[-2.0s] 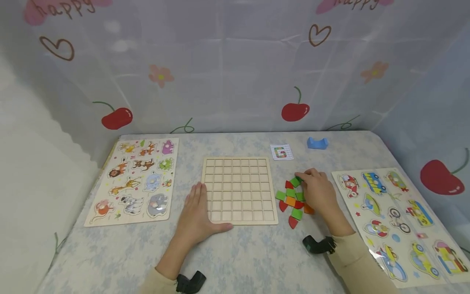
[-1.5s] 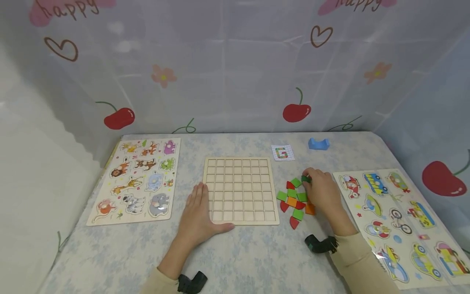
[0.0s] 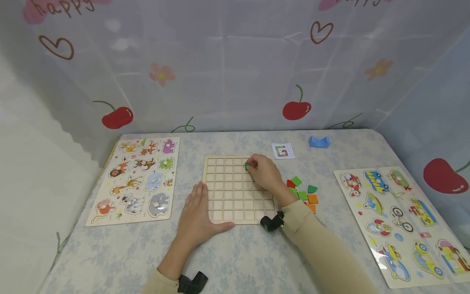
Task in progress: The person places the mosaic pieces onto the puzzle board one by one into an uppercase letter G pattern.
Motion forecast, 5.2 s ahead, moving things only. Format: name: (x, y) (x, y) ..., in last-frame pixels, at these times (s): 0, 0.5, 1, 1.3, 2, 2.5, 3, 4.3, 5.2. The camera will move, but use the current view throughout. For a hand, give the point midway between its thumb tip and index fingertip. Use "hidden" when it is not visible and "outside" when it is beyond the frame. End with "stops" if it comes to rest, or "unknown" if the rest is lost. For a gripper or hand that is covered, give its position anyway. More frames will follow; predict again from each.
orange square tile: (313, 198) (313, 198) (313, 198) (313, 198) (313, 198) (315, 198) (297, 182) (239, 164) (238, 165)
right hand: (248, 166) (246, 170) (259, 171) (291, 180) (315, 200) (317, 200) (298, 182) (240, 164) (260, 168)

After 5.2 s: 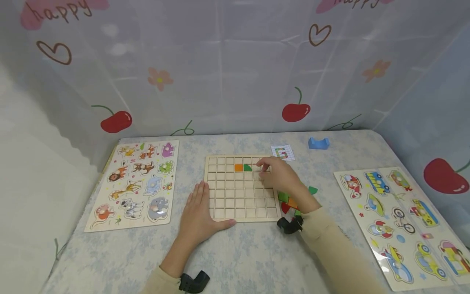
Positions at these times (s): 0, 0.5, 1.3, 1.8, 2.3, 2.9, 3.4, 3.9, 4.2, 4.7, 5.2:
light green square tile: (297, 183) (297, 183) (296, 181) (285, 171) (239, 166) (230, 166) stops
right hand: (260, 170) (299, 181) (299, 183) (286, 171) (242, 166) (231, 167) (231, 168) (237, 170) (259, 173) (305, 184) (311, 192)

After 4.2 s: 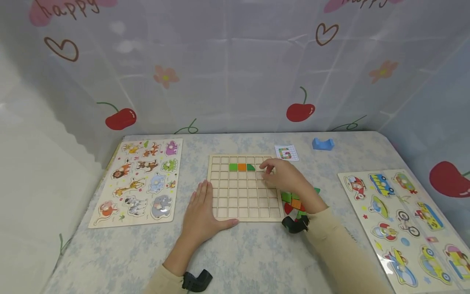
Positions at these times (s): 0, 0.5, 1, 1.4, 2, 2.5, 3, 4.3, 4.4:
dark green quarter-circle tile: (317, 190) (317, 190) (316, 192) (313, 188) (313, 190) (313, 192) (313, 188) (227, 166) (226, 166)
right hand: (263, 172) (309, 184) (315, 193) (313, 191) (312, 192) (314, 193) (316, 189) (229, 166) (228, 166)

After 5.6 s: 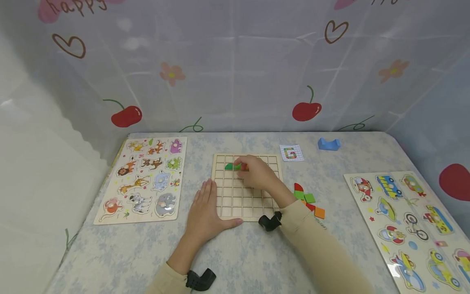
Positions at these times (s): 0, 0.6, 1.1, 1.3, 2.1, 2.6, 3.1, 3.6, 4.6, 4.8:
light green square tile: (291, 197) (291, 197) (291, 196) (293, 195) (251, 174) (230, 171) (227, 173) stops
right hand: (238, 169) (284, 185) (292, 197) (294, 196) (251, 175) (230, 172) (229, 174) (232, 180) (304, 206) (305, 208)

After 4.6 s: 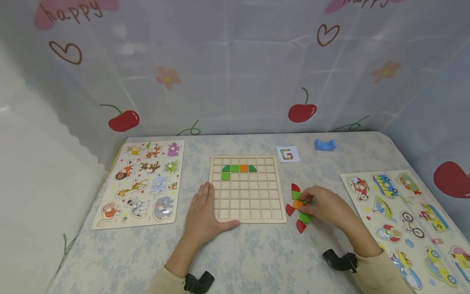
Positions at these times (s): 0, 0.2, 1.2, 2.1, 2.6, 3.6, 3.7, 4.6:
orange square tile: (298, 204) (298, 204) (287, 194) (229, 184) (226, 183) stops
right hand: (301, 207) (302, 209) (289, 194) (232, 184) (227, 183) (242, 191) (249, 191) (297, 195)

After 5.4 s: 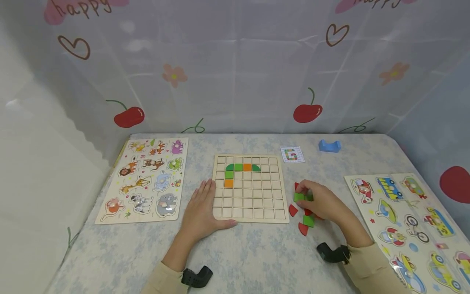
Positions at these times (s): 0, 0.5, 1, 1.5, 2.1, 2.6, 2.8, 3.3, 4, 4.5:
light green square tile: (298, 197) (276, 186) (234, 188) (228, 191) stops
red quarter-circle tile: (293, 211) (293, 211) (293, 211) (293, 211) (293, 211) (293, 211) (293, 211) (297, 207) (274, 195) (234, 198)
right hand: (299, 198) (276, 187) (235, 189) (229, 192) (236, 198) (282, 201) (290, 206) (296, 210) (274, 197) (234, 200)

